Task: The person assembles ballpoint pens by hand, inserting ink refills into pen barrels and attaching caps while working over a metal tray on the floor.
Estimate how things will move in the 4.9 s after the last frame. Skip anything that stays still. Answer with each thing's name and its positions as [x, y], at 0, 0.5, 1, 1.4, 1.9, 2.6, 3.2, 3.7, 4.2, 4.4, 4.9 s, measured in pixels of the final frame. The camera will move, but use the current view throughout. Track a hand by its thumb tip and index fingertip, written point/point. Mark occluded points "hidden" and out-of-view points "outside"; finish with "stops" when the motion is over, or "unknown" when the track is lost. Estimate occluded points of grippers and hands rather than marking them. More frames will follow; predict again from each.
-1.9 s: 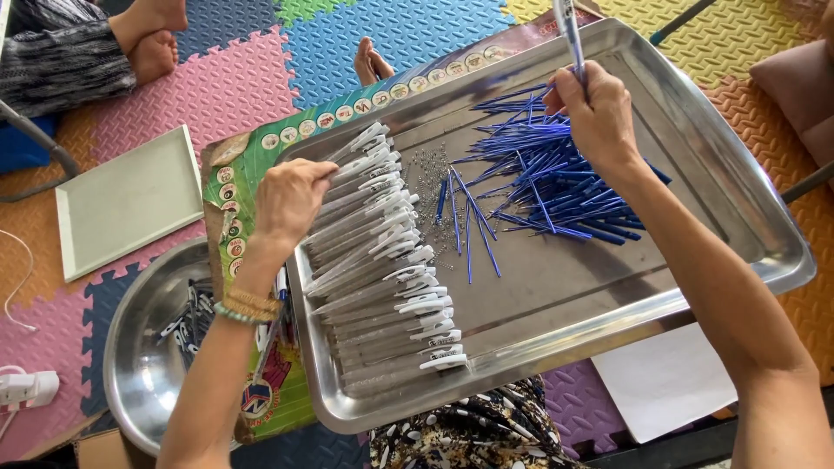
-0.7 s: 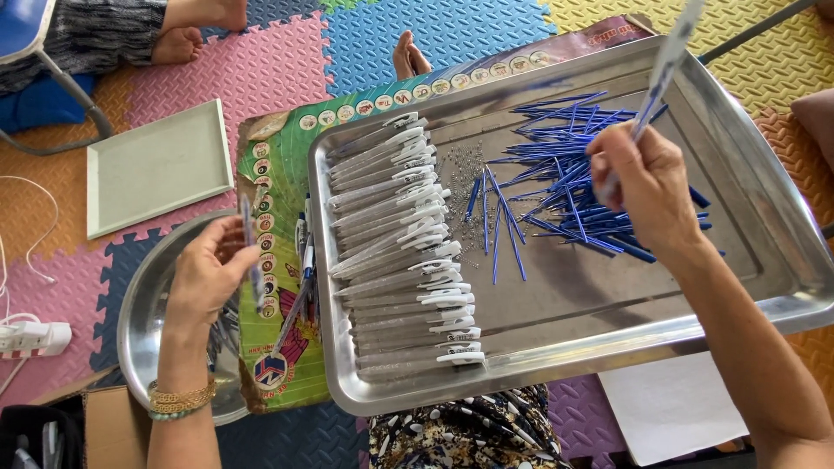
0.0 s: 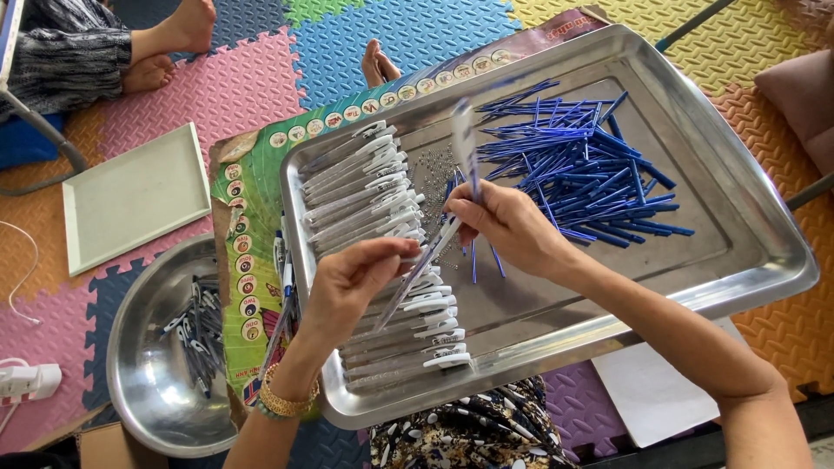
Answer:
white and blue ballpoint pen: [470, 167] [450, 188] [516, 203] [515, 214] [520, 211] [529, 209] [518, 233] [525, 145] [604, 113] [568, 136] [542, 154]
clear pen with white clip: [417, 271] [425, 269] [423, 257] [428, 255] [429, 253] [429, 249] [430, 250] [432, 260] [426, 257] [429, 232] [378, 190]
left hand: [398, 264]/[407, 249] [440, 280]/[443, 241] [437, 262]/[439, 234] [445, 256]/[441, 230] [443, 250]/[445, 228] [445, 246]/[444, 223] [445, 247]/[441, 223] [442, 260]/[446, 224] [437, 259]/[451, 225] [434, 238]/[451, 218] [399, 194]/[404, 199]
right hand: [456, 206]/[449, 213] [446, 212]/[441, 213] [447, 237]/[447, 225] [446, 237]/[447, 227] [451, 234]/[452, 222] [453, 226]/[454, 217] [446, 235]/[450, 227] [482, 189]/[473, 183] [590, 134]/[597, 159] [562, 174]/[547, 160] [550, 167]/[557, 170]

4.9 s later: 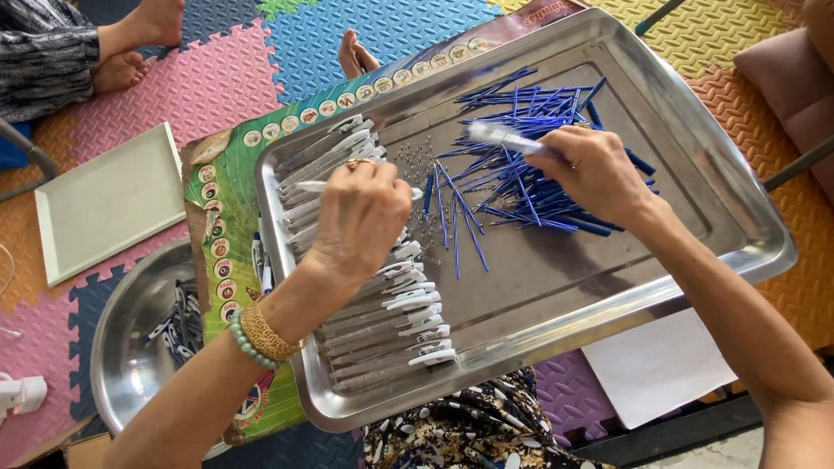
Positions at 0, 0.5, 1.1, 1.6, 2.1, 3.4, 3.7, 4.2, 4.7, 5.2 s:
white and blue ballpoint pen: [524, 146] [532, 116] [553, 87] [538, 108] [399, 226] [486, 199] [471, 275] [456, 167] [604, 88] [530, 64]
clear pen with white clip: [358, 190] [324, 177] hidden hidden hidden hidden hidden hidden hidden hidden
clear pen with white clip: hidden hidden hidden [218, 280] [366, 216] [408, 244] [414, 246] [414, 266] [391, 283] [383, 266]
left hand: [380, 193]/[386, 198] [330, 183]/[334, 173] [246, 244]/[231, 233] [219, 255]/[205, 227] [364, 215]/[346, 183] [425, 249]/[414, 209] [424, 244]/[414, 209] [431, 264]/[434, 224] [410, 276]/[416, 225] [408, 259]/[420, 220]
right hand: [532, 158]/[539, 162] [538, 124]/[543, 124] [555, 105]/[555, 79] [525, 138]/[512, 141] [400, 244]/[390, 239] [423, 226]/[423, 219] [420, 246]/[421, 248] [432, 194]/[432, 199] [588, 112]/[583, 123] [507, 107]/[500, 121]

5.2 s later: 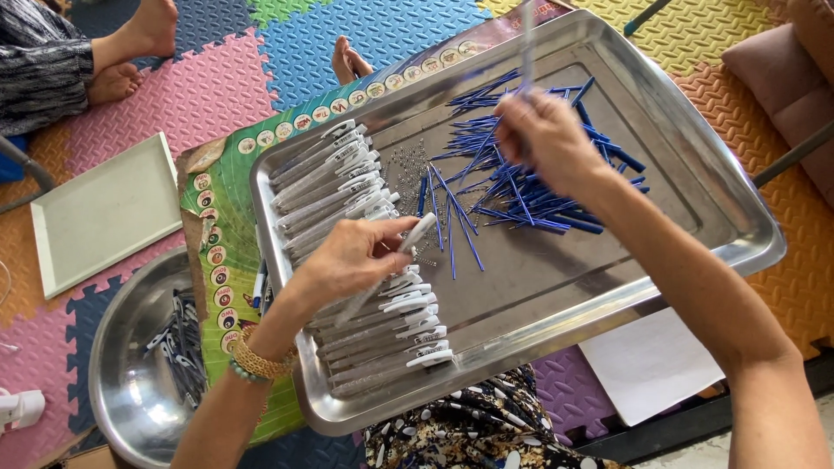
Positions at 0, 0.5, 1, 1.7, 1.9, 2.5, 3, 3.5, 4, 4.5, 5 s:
white and blue ballpoint pen: [528, 65] [491, 118] [449, 228] [515, 106] [496, 108] [466, 214] [512, 114] [561, 140] [476, 204] [477, 199] [482, 229]
clear pen with white clip: [386, 270] [340, 197] [320, 205] hidden hidden hidden hidden hidden hidden hidden hidden
clear pen with white clip: [242, 346] [242, 346] [242, 346] [242, 346] [242, 346] [242, 346] [236, 353] [226, 346] [348, 265] [364, 257] [372, 261]
small bunch of blue ink refills: [453, 219] [453, 219] [445, 193] [482, 205] [482, 205] [455, 190] hidden hidden hidden hidden hidden
left hand: [410, 262]/[421, 223] [384, 199]/[387, 197] [338, 203]/[354, 197] [340, 184]/[339, 165] [332, 183]/[323, 160] [263, 327]/[245, 298] [261, 343]/[251, 315] [270, 359]/[281, 317] [386, 264]/[395, 234] [403, 258]/[403, 219] [406, 258]/[411, 228]
right hand: [506, 108]/[499, 123] [500, 134]/[507, 141] [469, 241]/[469, 209] [534, 112]/[534, 105] [496, 137]/[511, 112] [482, 203]/[494, 196] [528, 120]/[531, 114] [508, 163]/[496, 188] [413, 239]/[411, 229] [411, 229]/[412, 220] [427, 213]/[420, 214]

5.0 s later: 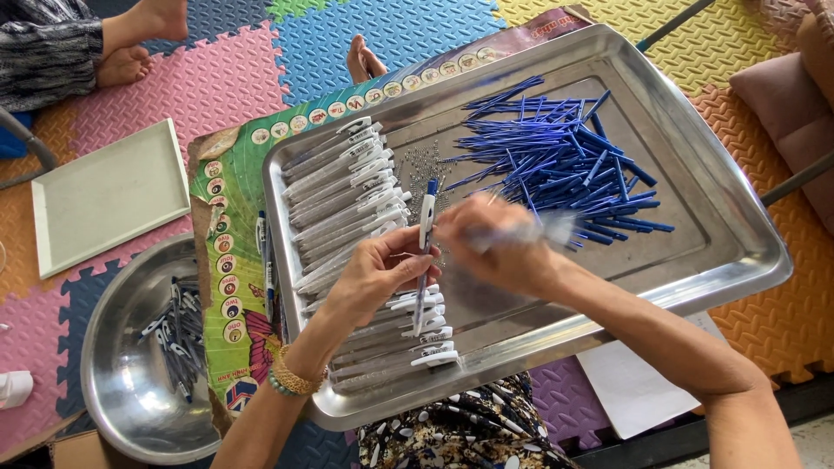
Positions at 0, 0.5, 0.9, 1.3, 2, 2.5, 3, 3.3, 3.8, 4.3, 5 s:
white and blue ballpoint pen: [511, 234] [547, 78] [607, 116] [556, 91] [587, 48] [612, 49] [572, 120] [575, 129] [432, 203] [514, 205] [511, 220]
clear pen with white clip: [424, 258] [416, 283] [400, 268] [390, 235] [342, 182] hidden hidden hidden hidden hidden hidden
clear pen with white clip: hidden hidden hidden hidden hidden hidden [264, 265] [241, 232] [401, 296] [415, 262] [421, 261]
left hand: [431, 259]/[435, 229] [425, 281]/[435, 245] [411, 268]/[423, 233] [403, 238]/[421, 214] [355, 187]/[358, 165] [296, 184]/[292, 162] [264, 280]/[266, 272] [266, 273]/[253, 255] [403, 265]/[416, 251] [428, 261]/[426, 231] [435, 262]/[431, 230]
right hand: [457, 215]/[449, 216] [518, 119]/[514, 146] [601, 137]/[599, 124] [529, 128]/[523, 142] [566, 88]/[572, 84] [602, 84]/[603, 99] [553, 140]/[556, 161] [532, 162]/[533, 162] [419, 237]/[404, 224] [443, 239]/[446, 220] [435, 243]/[438, 229]

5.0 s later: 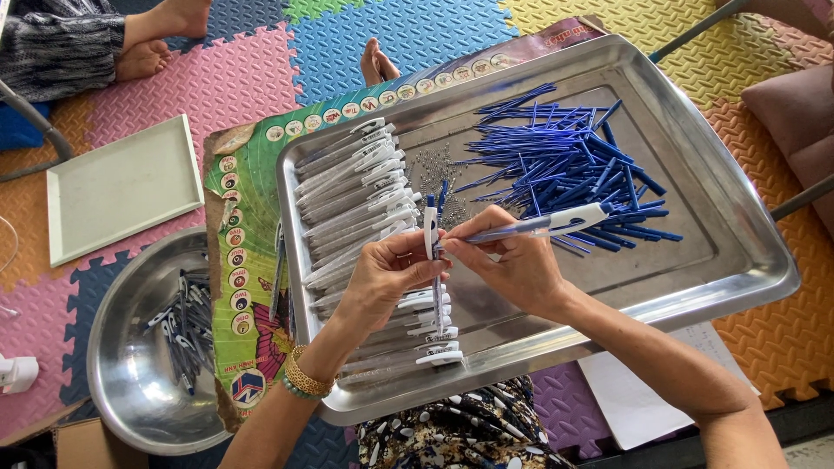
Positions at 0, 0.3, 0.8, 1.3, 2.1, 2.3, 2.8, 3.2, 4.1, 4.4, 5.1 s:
white and blue ballpoint pen: [528, 227] [505, 261] [511, 170] [477, 176] [597, 138] [539, 145] [539, 143] [498, 199] [577, 105] [582, 117] [539, 193]
clear pen with white clip: [434, 264] [435, 265] [437, 274] [440, 271] [407, 240] [423, 217] [365, 183] [336, 197] hidden hidden hidden
clear pen with white clip: hidden hidden hidden hidden hidden hidden hidden hidden hidden [277, 259] [372, 253]
blue ink refill: hidden hidden hidden hidden [465, 214] [494, 208] [485, 187] hidden hidden hidden hidden
left hand: [448, 266]/[445, 233] [450, 260]/[445, 230] [451, 269]/[454, 239] [455, 266]/[463, 231] [419, 241]/[432, 222] [439, 218]/[454, 214] [381, 196]/[402, 195] [349, 195]/[358, 192] [380, 219]/[379, 195] [276, 277]/[271, 262] [372, 258]/[378, 225]
right hand: [450, 246]/[453, 233] [439, 252]/[444, 250] [472, 197]/[459, 193] [475, 200]/[482, 215] [601, 154]/[603, 152] [534, 178]/[513, 183] [527, 180]/[522, 184] [531, 174]/[520, 173] [583, 117]/[586, 104] [580, 127]/[586, 123] [466, 230]/[460, 219]

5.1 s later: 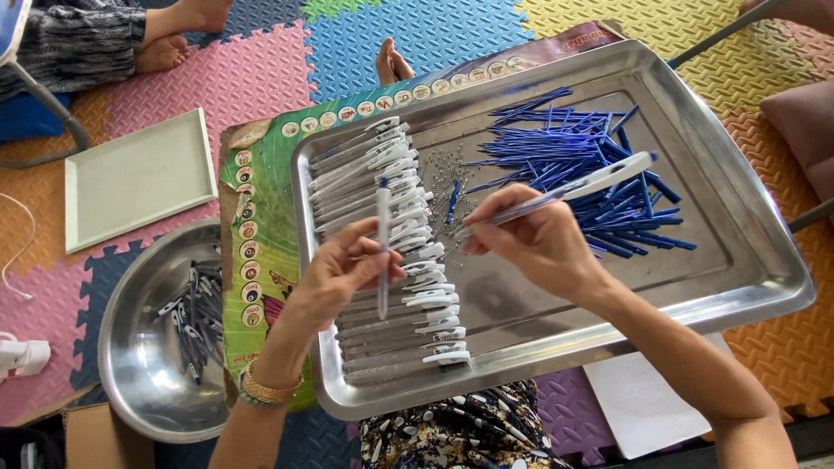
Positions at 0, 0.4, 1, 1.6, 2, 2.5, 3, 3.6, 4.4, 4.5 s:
white and blue ballpoint pen: [554, 195] [539, 214] [497, 308] [495, 150] [593, 143] [472, 170] [527, 160] [525, 169] [600, 106] [598, 108]
clear pen with white clip: [383, 250] [434, 264] [441, 258] [449, 285] [429, 268] [416, 217] [360, 210] [365, 227] hidden hidden
left hand: [384, 256]/[390, 223] [435, 272]/[444, 226] [447, 266]/[445, 222] [458, 291]/[468, 247] [440, 271]/[455, 234] [417, 220]/[440, 224] [353, 217]/[363, 217] [447, 223]/[447, 224] [299, 292]/[290, 244] [295, 287]/[289, 243]
right hand: [479, 231]/[473, 219] [459, 245]/[458, 231] [451, 260]/[449, 258] [494, 186]/[493, 195] [596, 166]/[599, 155] [486, 209]/[475, 214] [531, 186]/[526, 183] [539, 188]/[542, 188] [599, 133]/[594, 129] [596, 136]/[590, 132]

